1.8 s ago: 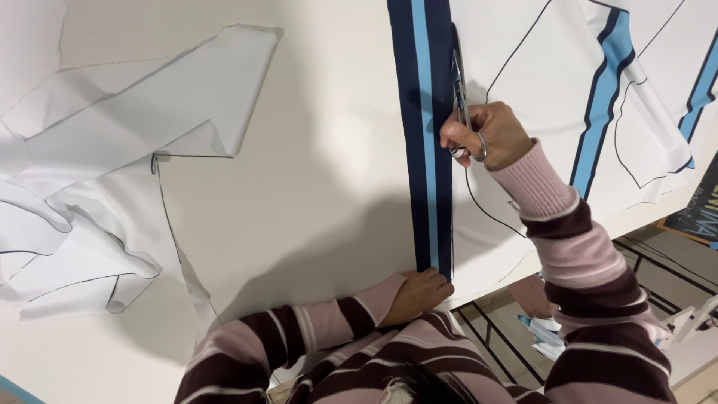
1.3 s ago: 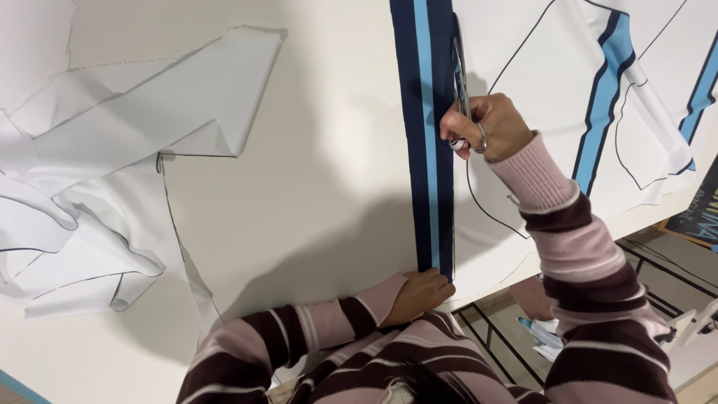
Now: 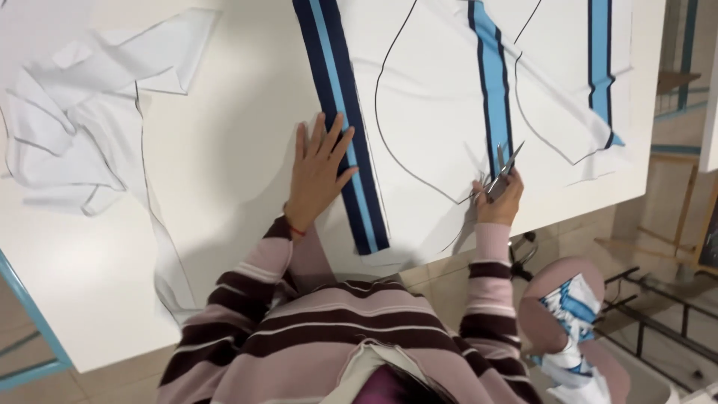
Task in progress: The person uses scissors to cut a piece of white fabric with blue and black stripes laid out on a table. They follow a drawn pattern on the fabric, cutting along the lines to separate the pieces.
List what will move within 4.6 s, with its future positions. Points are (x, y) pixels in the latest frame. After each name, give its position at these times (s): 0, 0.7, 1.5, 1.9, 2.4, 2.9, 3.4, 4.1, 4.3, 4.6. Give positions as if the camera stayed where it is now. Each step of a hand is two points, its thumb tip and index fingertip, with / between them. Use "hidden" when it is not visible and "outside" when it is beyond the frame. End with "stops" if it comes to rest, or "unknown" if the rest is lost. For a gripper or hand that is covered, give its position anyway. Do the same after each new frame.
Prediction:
metal scissors: (500, 176) (491, 167) (384, 172) (374, 145) (371, 135) (371, 132) (371, 128) (369, 117) stops
navy strip with light blue stripe: (339, 107) (349, 176) stops
white fabric with printed sleeve patterns: (491, 101) (495, 122) (513, 120) stops
left hand: (355, 166)/(349, 125) (354, 149)/(337, 99) (343, 161)/(341, 136) (337, 164)/(345, 140) stops
right hand: (474, 183)/(513, 170) (469, 181)/(494, 164) (381, 188)/(381, 189) (366, 159)/(370, 165) (356, 148)/(367, 159) (353, 146)/(366, 158) (354, 140)/(367, 155) (356, 132)/(367, 146) (355, 127)/(370, 143) (352, 127)/(370, 143)

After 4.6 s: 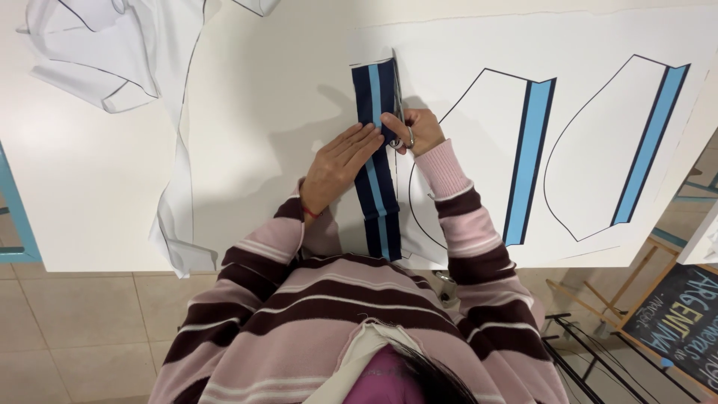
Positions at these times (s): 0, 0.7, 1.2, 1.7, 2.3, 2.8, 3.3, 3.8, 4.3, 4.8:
metal scissors: (399, 105) (399, 106) (405, 103) (514, 180) (547, 220) (575, 157) (602, 182) (467, 253) (462, 237) (459, 240)
navy strip with light blue stripe: (374, 165) (368, 170) (368, 180) (313, 150) (313, 144) stops
white fabric with printed sleeve patterns: (536, 150) (536, 150) (536, 150) (536, 150) (522, 146) (462, 145) (485, 161) (477, 175) stops
left hand: (362, 152)/(379, 134) (355, 156)/(370, 140) (354, 165)/(371, 148) (312, 152)/(322, 137) (410, 76)/(411, 28) (427, 202)/(431, 156) (380, 239)/(370, 203) (438, 239)/(451, 210) (436, 236)/(446, 207) (449, 231)/(463, 212)
right hand: (383, 116)/(395, 137) (383, 119)/(397, 134) (390, 122)/(405, 137) (486, 188)/(493, 186) (524, 217)/(543, 216) (545, 163)/(582, 150) (576, 180)/(601, 177) (458, 265)/(455, 263) (452, 247)/(449, 252) (448, 250)/(445, 256)

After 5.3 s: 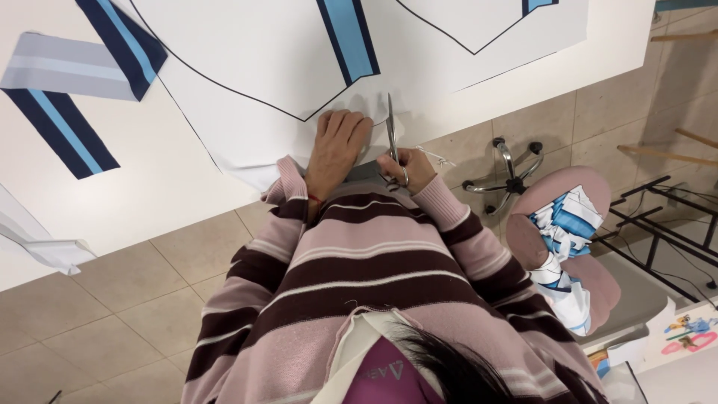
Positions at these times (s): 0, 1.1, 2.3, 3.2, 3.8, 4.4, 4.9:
metal scissors: (392, 140) (393, 128) (403, 116) (403, 94) (401, 83) (400, 73) (399, 65)
left hand: (361, 138)/(368, 119) (362, 139)/(368, 121) (363, 142)/(370, 125) (365, 145)/(374, 127) (366, 145)/(374, 128) stops
right hand: (379, 160)/(386, 172) (380, 145)/(391, 162) (389, 138)/(404, 147) (387, 117)/(402, 131) (386, 102)/(400, 120) (383, 90)/(398, 110) (382, 83)/(396, 100)

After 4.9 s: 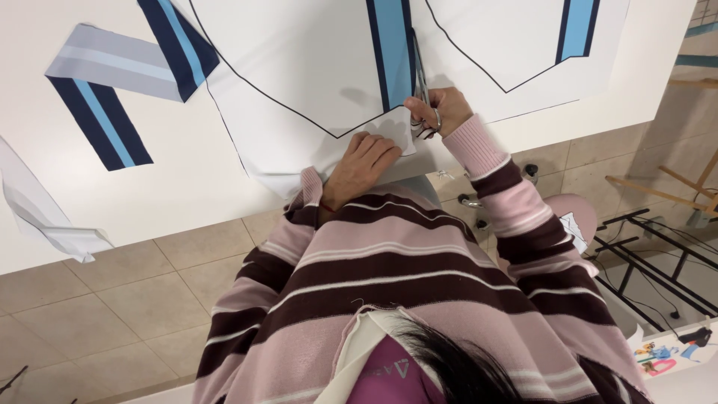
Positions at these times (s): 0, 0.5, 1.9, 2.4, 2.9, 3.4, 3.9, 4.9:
metal scissors: (422, 85) (423, 72) (425, 35) (428, 28) (493, 60) (550, 70) (434, 126) (407, 99)
white fabric with printed sleeve patterns: (404, 67) (404, 67) (404, 67) (404, 67) (404, 67) (382, 78) (372, 99) (377, 54)
left hand: (386, 164)/(397, 148) (388, 166)/(399, 149) (390, 166)/(402, 151) (392, 166)/(403, 151) (370, 189)/(365, 147) (321, 192)/(310, 143) (347, 113)/(342, 56) (348, 81)/(324, 34)
right hand: (405, 102)/(415, 118) (404, 87)/(419, 107) (406, 51)/(423, 80) (408, 45)/(429, 71) (480, 85)/(486, 70) (515, 92)/(559, 68) (439, 148)/(436, 122) (393, 122)/(398, 120)

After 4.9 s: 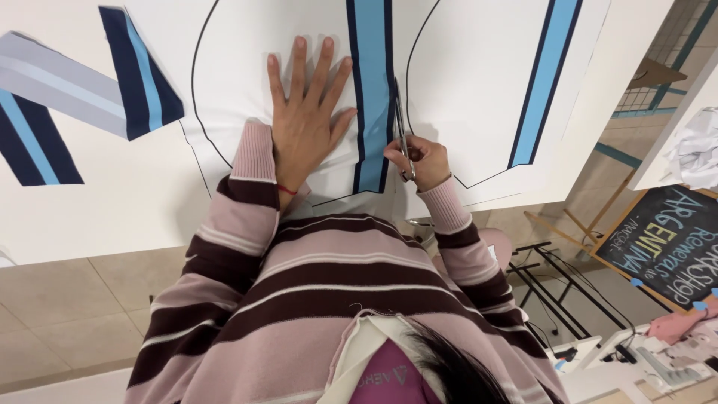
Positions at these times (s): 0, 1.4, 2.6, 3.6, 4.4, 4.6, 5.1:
metal scissors: (402, 135) (406, 122) (410, 100) (412, 86) (412, 77) (412, 73) (414, 63)
right hand: (386, 153)/(389, 152) (390, 140)/(391, 148) (394, 116)/(395, 135) (392, 105)/(398, 123) (391, 95)/(400, 118) (394, 90)/(400, 114) (394, 81)/(402, 105)

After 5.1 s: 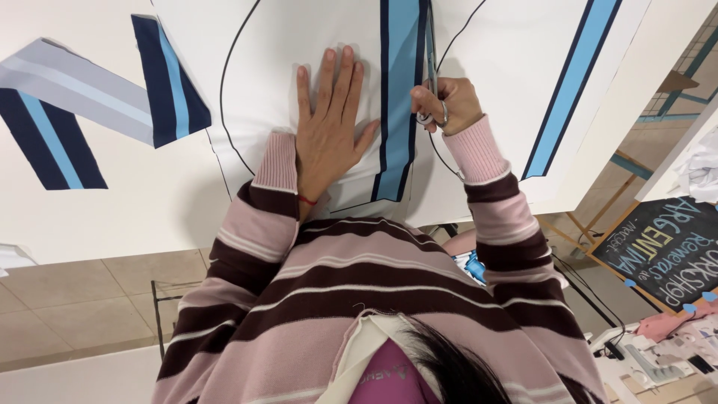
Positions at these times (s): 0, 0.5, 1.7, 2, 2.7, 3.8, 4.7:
metal scissors: (432, 70) (434, 57) (435, 31) (437, 30) (448, 3) (562, 97) outside
white fabric with printed sleeve patterns: (416, 92) (416, 92) (416, 92) (416, 92) (416, 92) (451, 93) outside
left hand: (375, 124)/(356, 64) (377, 126)/(356, 65) (377, 125)/(356, 66) (377, 125)/(356, 65) (379, 128)/(362, 70) (311, 166)/(297, 109) outside
right hand: (411, 88)/(417, 111) (415, 74)/(419, 103) (415, 46)/(415, 81) (416, 45)/(423, 81) (424, 23)/(429, 55) (527, 114)/(548, 113) outside

